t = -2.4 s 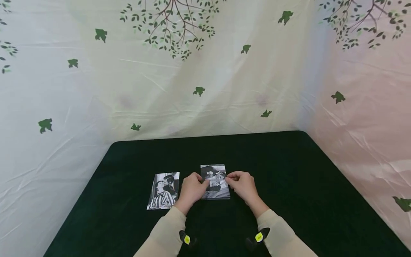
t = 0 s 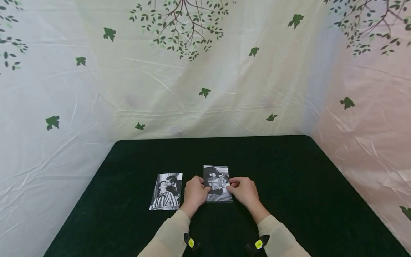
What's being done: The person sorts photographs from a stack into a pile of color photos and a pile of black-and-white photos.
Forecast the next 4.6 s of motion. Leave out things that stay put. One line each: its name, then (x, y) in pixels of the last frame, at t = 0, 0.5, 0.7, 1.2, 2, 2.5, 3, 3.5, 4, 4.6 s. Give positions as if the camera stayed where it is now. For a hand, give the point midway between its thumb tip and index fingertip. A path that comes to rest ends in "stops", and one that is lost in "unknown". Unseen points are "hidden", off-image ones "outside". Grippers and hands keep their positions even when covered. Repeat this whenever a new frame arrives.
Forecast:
black-and-white photo of a dark-haired person in stripes: (218, 183) (217, 185) (217, 185) (218, 184) (220, 181) (213, 183) (191, 186) (174, 189) (169, 191) (169, 193)
left hand: (207, 185) (207, 186) (207, 185) (207, 183) (208, 180) (201, 180) (180, 185) (163, 187) (158, 190) (159, 192)
right hand: (229, 184) (229, 185) (229, 184) (230, 182) (232, 177) (226, 178) (204, 183) (188, 186) (182, 189) (182, 191)

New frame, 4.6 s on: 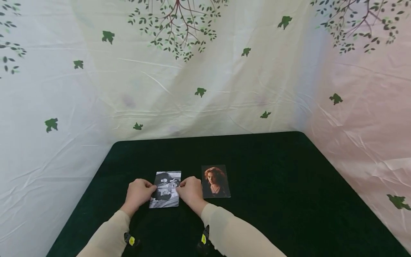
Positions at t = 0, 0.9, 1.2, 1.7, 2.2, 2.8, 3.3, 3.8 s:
color portrait photo of a red-haired woman: (216, 181) (216, 181) (216, 181) (216, 181) (216, 181) (216, 181) (216, 181) (207, 180)
left hand: (156, 188) (155, 186) (155, 186) (155, 187) (155, 182) (195, 177) (202, 182) (201, 184)
right hand: (178, 187) (177, 185) (178, 186) (178, 186) (191, 177) (226, 176) (223, 179) (221, 180)

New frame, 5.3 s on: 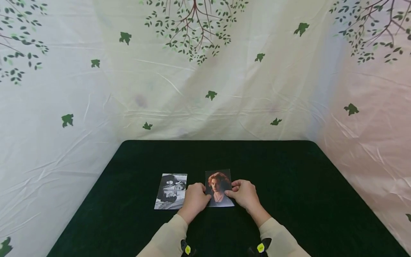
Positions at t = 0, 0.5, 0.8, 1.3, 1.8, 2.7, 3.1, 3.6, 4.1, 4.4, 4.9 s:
color portrait photo of a red-haired woman: (220, 188) (223, 189) (225, 189) (224, 188) (222, 188) (227, 180) (254, 183) (263, 188) stops
left hand: (210, 193) (212, 194) (212, 194) (211, 194) (210, 194) (216, 185) (242, 186) (249, 193) stops
right hand: (230, 189) (232, 189) (233, 188) (234, 189) (233, 186) (242, 176) (268, 180) (275, 186) stops

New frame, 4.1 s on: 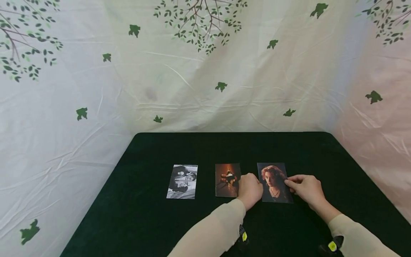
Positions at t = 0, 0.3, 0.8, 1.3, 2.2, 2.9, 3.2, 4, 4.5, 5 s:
left hand: (260, 187) (260, 187) (262, 187) (262, 186) (261, 187) (231, 173) (219, 173) (216, 176) (220, 177) (220, 178)
right hand: (286, 180) (286, 180) (285, 180) (284, 181) (285, 183) (284, 181) (262, 179) (239, 180) stops

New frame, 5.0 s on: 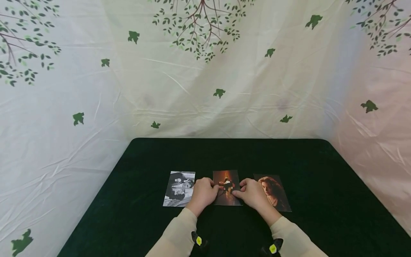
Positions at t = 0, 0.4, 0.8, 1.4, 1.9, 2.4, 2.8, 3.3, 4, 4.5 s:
color photo of figures in orange sunset light: (227, 188) (227, 186) (228, 185) (230, 185) (230, 186) (230, 185) (229, 186) (230, 183) (239, 181) (260, 184)
left hand: (217, 185) (218, 185) (217, 186) (216, 189) (216, 187) (216, 181) (216, 181) (218, 181) (225, 177) (246, 179)
right hand: (237, 188) (237, 187) (238, 186) (240, 187) (241, 183) (242, 179) (243, 182) (243, 178) (253, 176) (275, 180)

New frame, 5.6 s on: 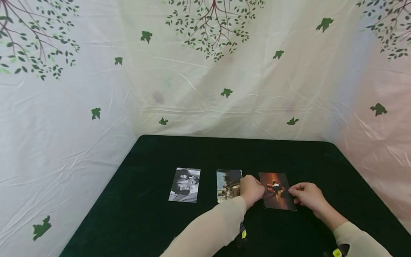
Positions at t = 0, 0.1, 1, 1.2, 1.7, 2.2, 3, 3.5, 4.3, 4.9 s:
left hand: (263, 191) (262, 191) (261, 192) (262, 192) (264, 191) (263, 188) (220, 173) (216, 181) (220, 184) (221, 184)
right hand: (291, 190) (290, 190) (290, 192) (289, 192) (289, 193) (289, 191) (259, 183) (241, 186) stops

